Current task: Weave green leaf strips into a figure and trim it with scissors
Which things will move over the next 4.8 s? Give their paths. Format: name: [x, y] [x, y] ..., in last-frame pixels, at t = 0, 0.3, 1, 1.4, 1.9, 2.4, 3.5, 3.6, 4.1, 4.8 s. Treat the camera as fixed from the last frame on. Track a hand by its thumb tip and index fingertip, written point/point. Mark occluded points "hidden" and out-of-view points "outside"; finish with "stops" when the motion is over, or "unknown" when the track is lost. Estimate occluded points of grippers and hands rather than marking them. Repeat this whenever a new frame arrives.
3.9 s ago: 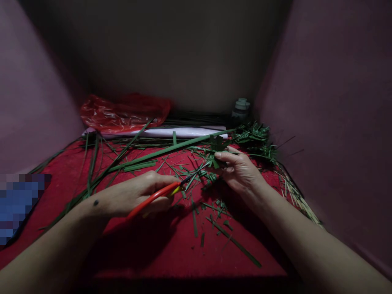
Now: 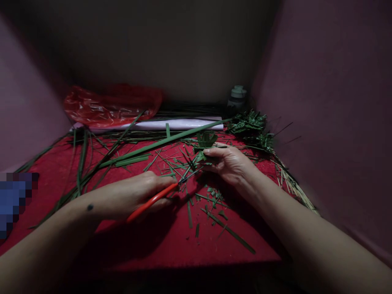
red and yellow handled scissors: hidden [170, 187] [169, 143] [176, 156] [152, 144] [171, 182] [173, 181] [173, 181] [172, 182] [167, 177]
woven green leaf figure: [204, 149] [203, 147] [190, 163] [187, 168] [200, 153] [207, 139] [202, 145] stops
right hand: [206, 153]/[212, 147] [211, 144]/[211, 144] [195, 163]/[199, 153] [191, 169]/[188, 161] [200, 151]/[206, 144] [209, 141]/[211, 135] [201, 148]/[201, 142] [201, 148]/[201, 142] [201, 149]/[202, 143] [201, 149]/[205, 145]

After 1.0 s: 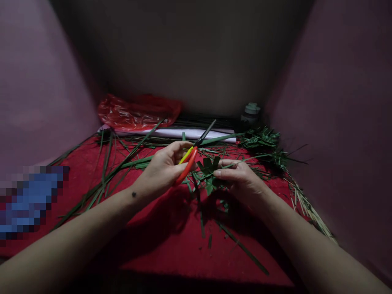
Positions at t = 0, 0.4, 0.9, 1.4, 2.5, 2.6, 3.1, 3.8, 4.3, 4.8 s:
red and yellow handled scissors: [193, 153] [198, 165] [178, 152] [192, 189] [195, 188] [195, 188] [194, 189] [190, 184] [187, 162] [187, 165]
woven green leaf figure: [210, 173] [207, 177] [219, 164] [227, 152] [222, 158] [222, 158] [221, 157] [220, 159] [205, 183] [201, 183]
left hand: [199, 164]/[195, 147] [205, 175]/[204, 157] [189, 164]/[185, 159] [201, 201]/[199, 219] [211, 194]/[206, 221] [211, 194]/[205, 224] [208, 198]/[214, 221] [205, 187]/[199, 222] [200, 182]/[195, 165] [202, 178]/[194, 163]
right hand: [215, 173]/[218, 164] [212, 179]/[208, 171] [220, 163]/[224, 157] [228, 154]/[230, 148] [221, 160]/[220, 154] [221, 160]/[220, 154] [221, 161]/[221, 155] [221, 161]/[224, 157] [207, 190]/[206, 187] [205, 189]/[204, 176]

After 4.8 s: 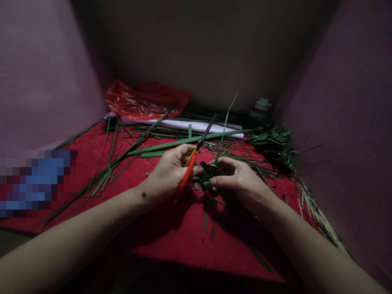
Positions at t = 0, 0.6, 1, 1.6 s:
red and yellow handled scissors: [194, 156] [200, 161] [201, 162] [203, 166]
woven green leaf figure: [208, 175] [211, 179] [211, 182] [215, 180]
left hand: [209, 170]/[201, 154] [212, 175]/[207, 158] [209, 177]/[205, 156] [214, 186]/[211, 164]
right hand: [211, 181]/[210, 168] [211, 184]/[207, 175] [213, 185]/[208, 180] [214, 181]/[209, 176]

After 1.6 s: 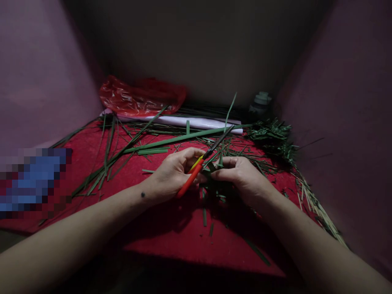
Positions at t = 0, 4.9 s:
red and yellow handled scissors: [201, 162] [183, 174]
woven green leaf figure: [213, 176] [227, 161]
left hand: [212, 181]/[209, 160] [187, 180]/[190, 182]
right hand: [212, 177]/[207, 171] [226, 158]/[229, 154]

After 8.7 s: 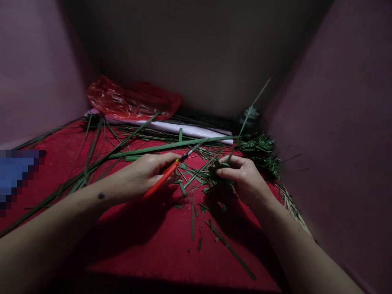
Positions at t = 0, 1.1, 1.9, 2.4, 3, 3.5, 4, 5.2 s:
red and yellow handled scissors: [173, 166] [162, 124] [176, 192] [177, 187] stops
woven green leaf figure: [219, 170] [227, 152] [238, 156] [235, 158] [233, 158] [233, 158] [232, 157] [230, 159]
left hand: [180, 179]/[180, 172] [186, 130]/[183, 121] [181, 214]/[183, 219] [180, 206]/[181, 210] [183, 206]/[180, 202] [183, 205]/[175, 207] [181, 204]/[176, 210] [177, 203]/[173, 206]
right hand: [216, 172]/[218, 165] [234, 172]/[225, 148] [238, 160]/[235, 146] [233, 165]/[229, 150] [229, 164]/[226, 153] [230, 166]/[226, 154] [231, 163]/[227, 151] [228, 167]/[224, 157]

